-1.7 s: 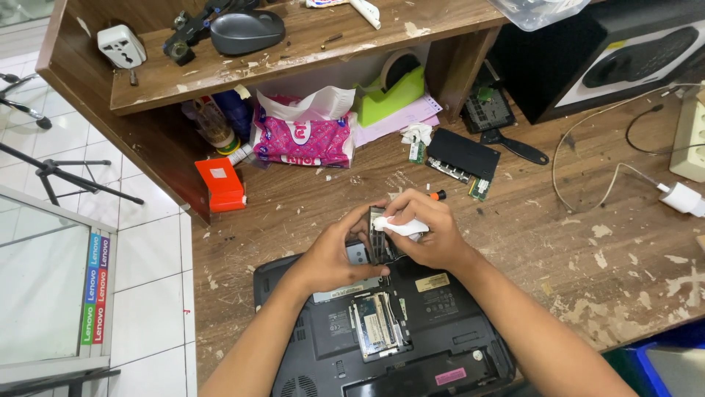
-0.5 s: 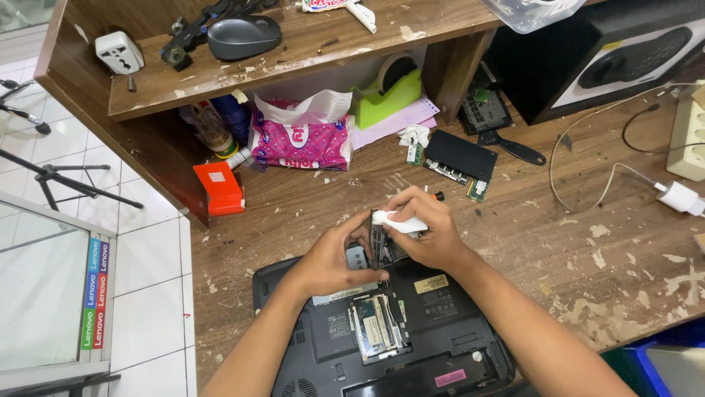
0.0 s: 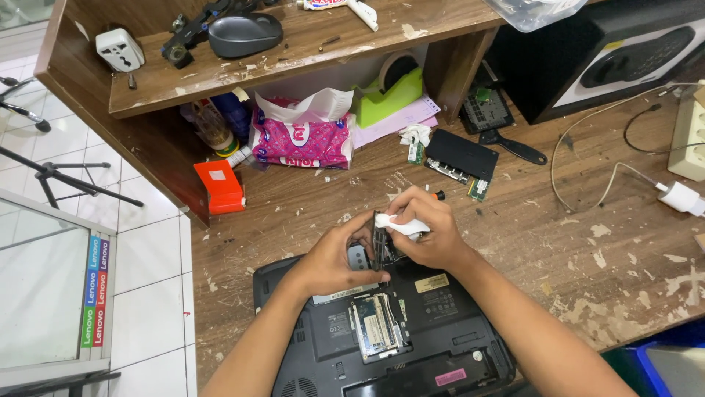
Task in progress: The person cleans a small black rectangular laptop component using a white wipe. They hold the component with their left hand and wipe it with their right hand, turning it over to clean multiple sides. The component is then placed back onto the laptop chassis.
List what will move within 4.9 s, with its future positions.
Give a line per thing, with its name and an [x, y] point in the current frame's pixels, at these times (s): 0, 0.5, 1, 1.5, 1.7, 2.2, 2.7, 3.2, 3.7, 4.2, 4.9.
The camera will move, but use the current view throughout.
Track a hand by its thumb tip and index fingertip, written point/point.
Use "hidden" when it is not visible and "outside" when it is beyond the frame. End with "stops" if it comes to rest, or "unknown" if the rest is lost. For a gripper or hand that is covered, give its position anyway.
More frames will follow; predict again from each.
small black rectangular laptop component: [378, 241] [378, 241] [379, 241] [377, 238] [378, 237] [377, 233] [375, 231] stops
left hand: [380, 280]/[383, 214] [381, 280]/[382, 212] [380, 278]/[383, 210] [382, 277]/[382, 209] [383, 276]/[382, 206] [385, 271]/[379, 201] [383, 268]/[377, 198] [381, 266]/[375, 196] stops
right hand: [388, 222]/[396, 228] [387, 222]/[396, 227] [387, 219]/[397, 224] [383, 230]/[395, 232] [383, 231]/[395, 233] [381, 235]/[392, 238] [381, 235]/[394, 238] [382, 234]/[394, 238] [383, 226]/[392, 230] [386, 235]/[393, 238] [387, 232]/[393, 236]

